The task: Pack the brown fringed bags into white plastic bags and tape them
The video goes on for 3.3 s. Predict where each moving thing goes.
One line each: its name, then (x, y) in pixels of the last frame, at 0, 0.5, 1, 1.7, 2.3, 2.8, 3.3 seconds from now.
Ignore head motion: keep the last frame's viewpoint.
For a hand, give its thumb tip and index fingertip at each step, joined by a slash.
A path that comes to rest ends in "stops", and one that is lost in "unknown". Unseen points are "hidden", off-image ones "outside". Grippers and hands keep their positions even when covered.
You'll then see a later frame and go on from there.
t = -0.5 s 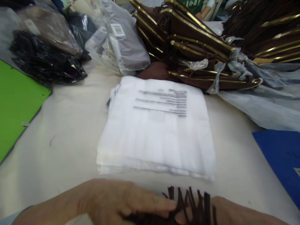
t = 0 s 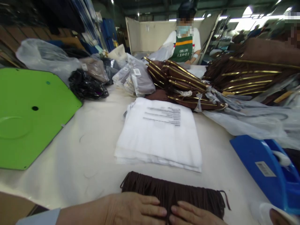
brown fringed bag: (172, 201) (167, 210) (157, 200) stops
translucent white printed plastic bag: (160, 133) (160, 133) (161, 132) (159, 132) (160, 134) (161, 140) (165, 135)
left hand: outside (143, 189)/(155, 180) (141, 143)/(140, 144) (143, 143)/(142, 136) (129, 141)/(135, 140) (169, 168)/(165, 141) (124, 145)/(128, 148)

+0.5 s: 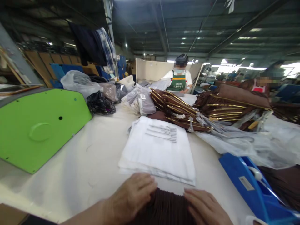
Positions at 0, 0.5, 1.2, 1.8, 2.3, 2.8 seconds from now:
brown fringed bag: (166, 209) (159, 201) stops
left hand: (146, 192)/(157, 184) (144, 155)/(142, 156) (147, 154)/(146, 148) (134, 152)/(139, 152) (168, 175)/(165, 152) (130, 154)/(133, 157)
right hand: (188, 195)/(183, 183) (172, 165)/(174, 167) (177, 156)/(172, 155) (178, 160)/(173, 159) (182, 162)/(176, 162) (208, 181)/(205, 177)

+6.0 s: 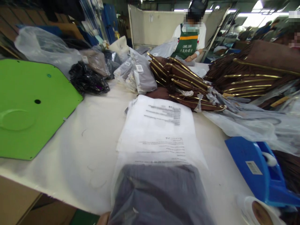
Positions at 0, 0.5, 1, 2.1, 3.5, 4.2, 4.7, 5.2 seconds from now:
translucent white printed plastic bag: hidden (163, 156) (167, 156) (167, 156) (168, 151) stops

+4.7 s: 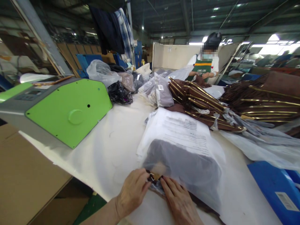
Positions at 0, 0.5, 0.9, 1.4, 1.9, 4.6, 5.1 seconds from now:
brown fringed bag: (184, 172) (180, 174) (180, 168) (183, 163) (186, 162) (175, 142) (188, 145)
translucent white printed plastic bag: (185, 162) (185, 163) (184, 160) (185, 160) (181, 160) hidden (173, 161)
left hand: (149, 180)/(151, 173) (141, 162)/(145, 162) (140, 162)/(144, 163) (142, 173)/(144, 165) (148, 162)/(146, 164) unknown
right hand: (172, 194)/(162, 180) (175, 191)/(166, 175) (175, 184)/(169, 170) (175, 173)/(166, 163) (183, 180)/(177, 168) (183, 161)/(175, 151) (200, 198)/(203, 185)

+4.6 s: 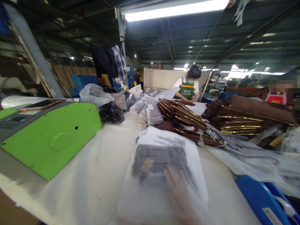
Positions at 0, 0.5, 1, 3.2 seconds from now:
brown fringed bag: (162, 164) (172, 167) stops
right hand: (174, 184)/(165, 173) outside/(196, 212) outside outside/(189, 224)

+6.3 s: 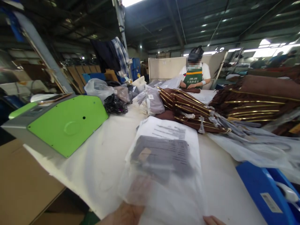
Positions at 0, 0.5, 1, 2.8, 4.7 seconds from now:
translucent white printed plastic bag: (162, 172) (160, 177) (156, 172) (165, 156) (160, 152)
left hand: (144, 205)/(155, 192) (124, 207)/(130, 198) (117, 175)/(130, 179) (135, 149)/(133, 145) (163, 154)/(158, 155)

